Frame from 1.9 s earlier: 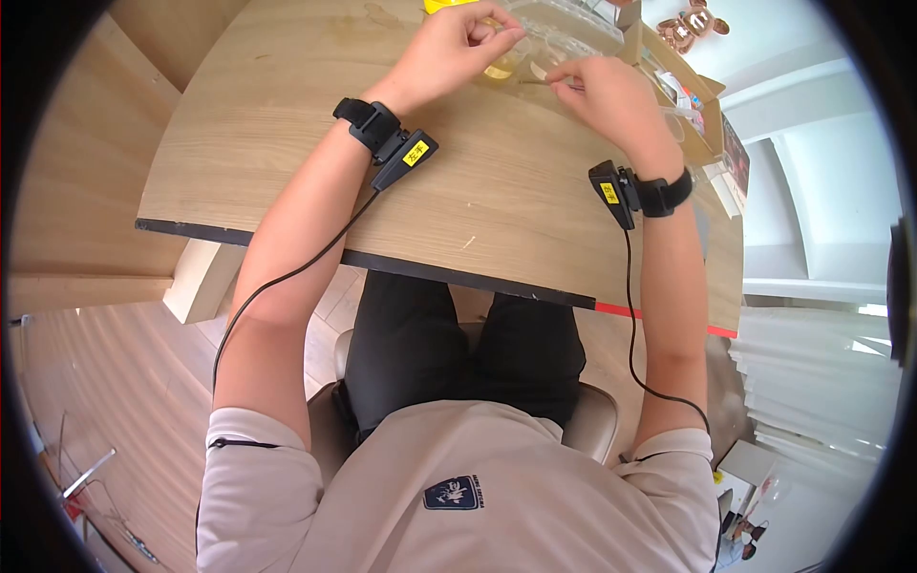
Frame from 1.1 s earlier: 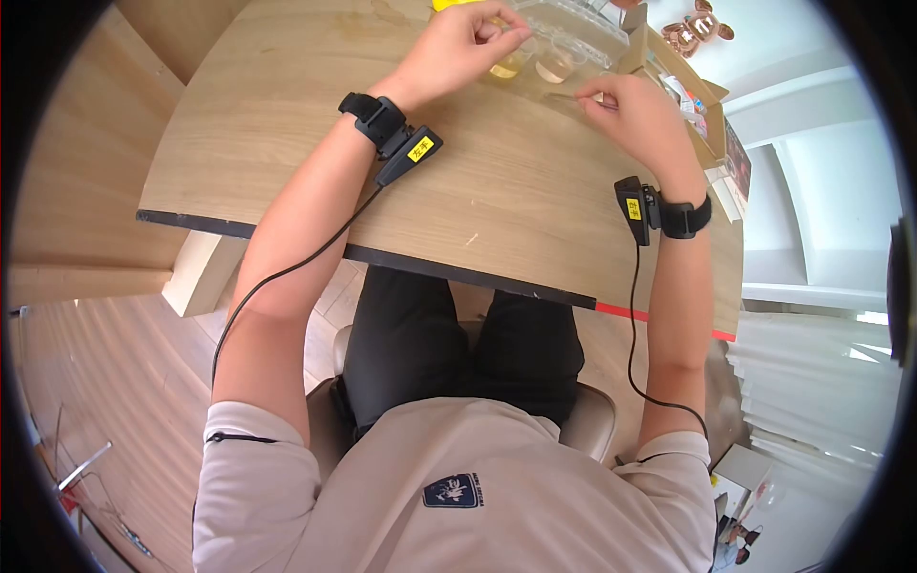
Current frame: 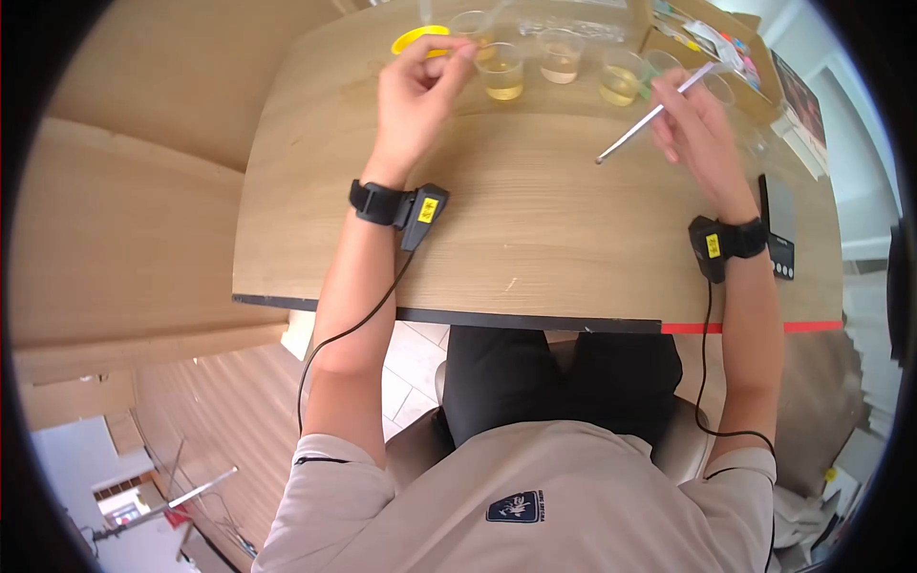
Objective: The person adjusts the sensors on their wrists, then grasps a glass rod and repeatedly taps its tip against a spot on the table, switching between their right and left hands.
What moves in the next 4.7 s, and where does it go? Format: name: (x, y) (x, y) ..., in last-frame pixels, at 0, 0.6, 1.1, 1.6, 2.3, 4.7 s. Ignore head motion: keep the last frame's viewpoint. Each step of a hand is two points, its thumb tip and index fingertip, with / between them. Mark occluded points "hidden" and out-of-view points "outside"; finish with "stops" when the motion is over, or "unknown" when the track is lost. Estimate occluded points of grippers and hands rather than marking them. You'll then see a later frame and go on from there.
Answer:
thin silvery stirring rod: (655, 112) (653, 98) (643, 104) (630, 112) (682, 73) (687, 73)
left hand: (472, 55)/(474, 51) (445, 40)/(447, 38) stops
right hand: (657, 86)/(652, 103) (660, 79)/(661, 87) (654, 84)/(648, 89) (641, 94)/(633, 94) (690, 71)/(686, 66) (691, 71)/(687, 63)

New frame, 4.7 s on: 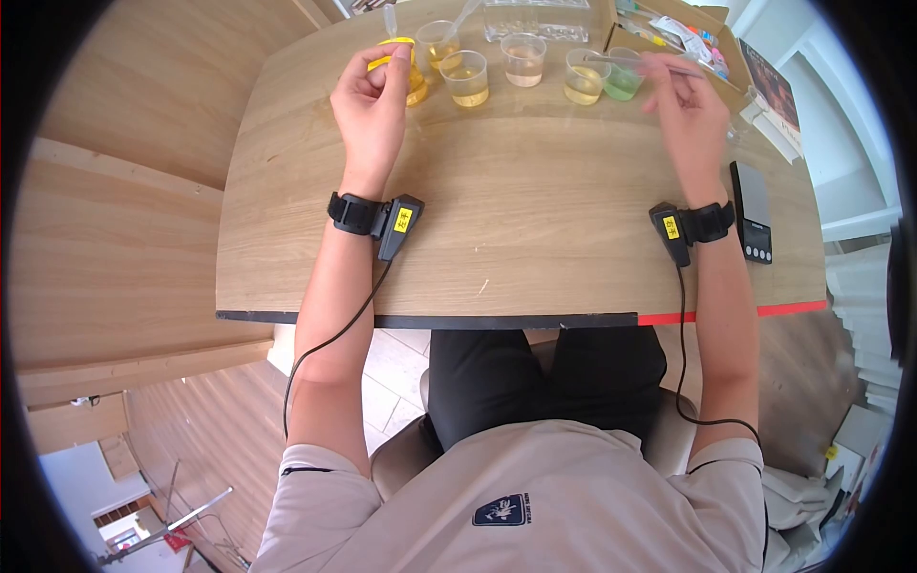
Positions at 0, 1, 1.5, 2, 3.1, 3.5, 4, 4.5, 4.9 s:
thin silvery stirring rod: (646, 66) (637, 68) (636, 66) (635, 67) (585, 103) (585, 105) (587, 103) (601, 109) (598, 100)
right hand: (650, 63)/(646, 56) (642, 67)/(641, 56) (642, 66)/(641, 55) (642, 66)/(642, 58) (602, 101)/(596, 92) (601, 103)/(595, 94) (600, 100)/(595, 91) (611, 93)/(602, 89) (612, 90)/(602, 87)

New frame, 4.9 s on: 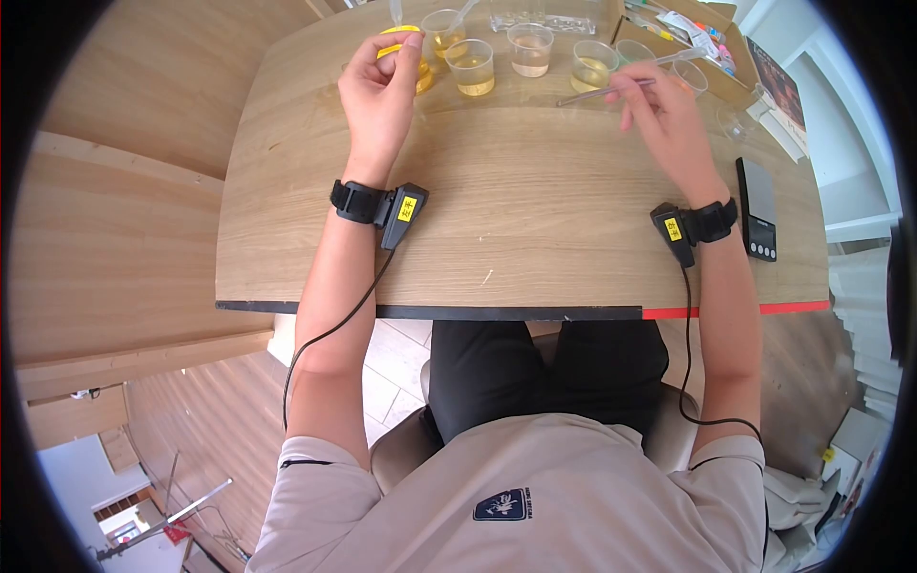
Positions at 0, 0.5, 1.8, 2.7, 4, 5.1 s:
thin silvery stirring rod: (606, 92) (613, 103) (614, 95) (613, 104) hidden (478, 81)
right hand: (621, 82)/(610, 78) (621, 82)/(615, 82) (620, 79)/(613, 78) (616, 83)/(614, 93) (591, 94)/(572, 79) (652, 56)/(626, 70)

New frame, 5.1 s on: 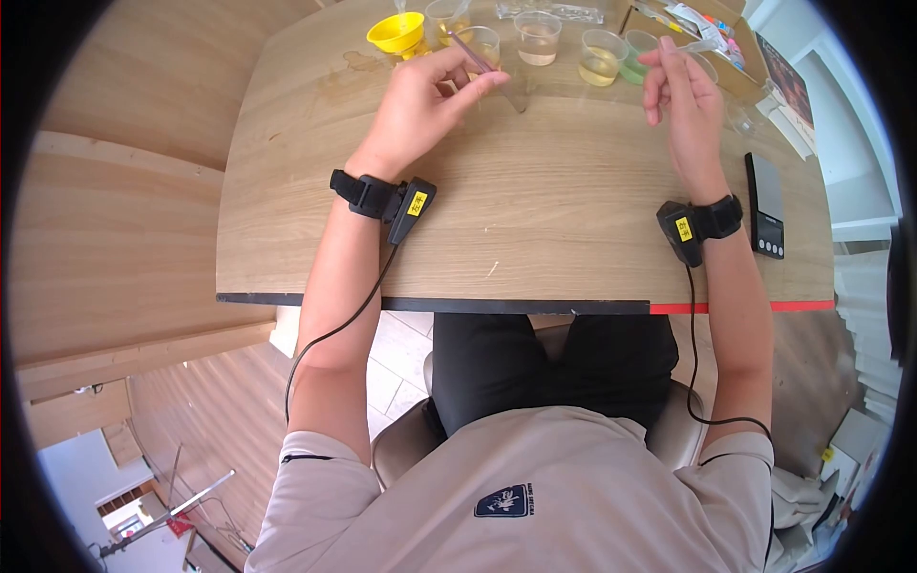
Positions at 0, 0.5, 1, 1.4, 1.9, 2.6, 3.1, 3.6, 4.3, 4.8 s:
thin silvery stirring rod: (484, 69) (476, 75) (481, 75) (480, 78) (480, 79) (497, 74) (572, 79) (643, 92) (535, 91) (540, 93)
left hand: (486, 84)/(488, 82) (480, 82)/(486, 72) (483, 80)/(489, 82) (480, 86)/(483, 78) (489, 83)/(492, 80) (503, 82)/(515, 68) (527, 84)/(538, 53) unknown
right hand: (664, 47)/(636, 61) (664, 48)/(636, 61) (660, 48)/(634, 63) (661, 48)/(635, 64) (664, 48)/(636, 64) (636, 73)/(608, 67) (641, 76)/(633, 79) (623, 82)/(646, 90) (547, 79)/(544, 80) (543, 93)/(544, 85)

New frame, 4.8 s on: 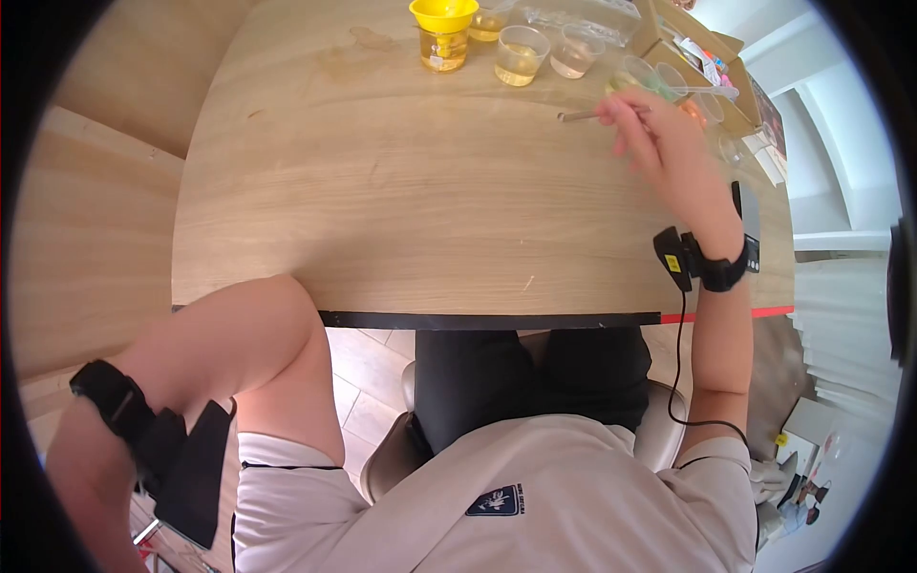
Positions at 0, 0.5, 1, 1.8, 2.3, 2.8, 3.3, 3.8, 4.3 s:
thin silvery stirring rod: (603, 113) (600, 96) (596, 80) (593, 71) (614, 119) (670, 119) (630, 119) (601, 79) (626, 123)

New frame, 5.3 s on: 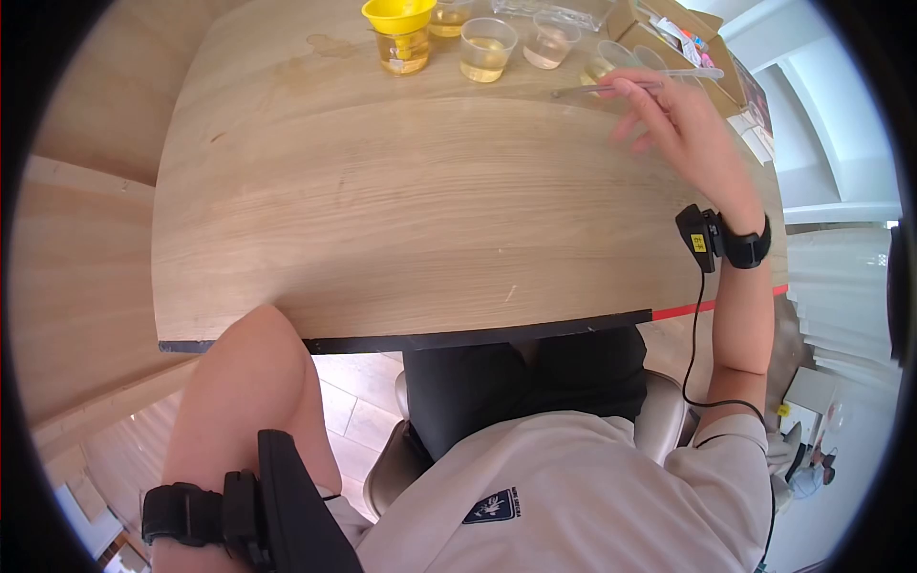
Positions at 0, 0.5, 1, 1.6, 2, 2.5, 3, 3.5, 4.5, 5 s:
thin silvery stirring rod: (608, 87) (603, 85) (571, 79) (618, 80) (694, 151) (654, 119) (674, 110) (687, 126) (714, 143) (599, 112)
right hand: (627, 89)/(609, 87) (619, 97)/(604, 83) (583, 79)/(574, 73) (644, 78)/(627, 77) (708, 144)/(699, 141) (677, 119)/(667, 113) (684, 105)/(675, 107) (709, 119)/(691, 116) (729, 138)/(711, 134) (598, 112)/(592, 115)

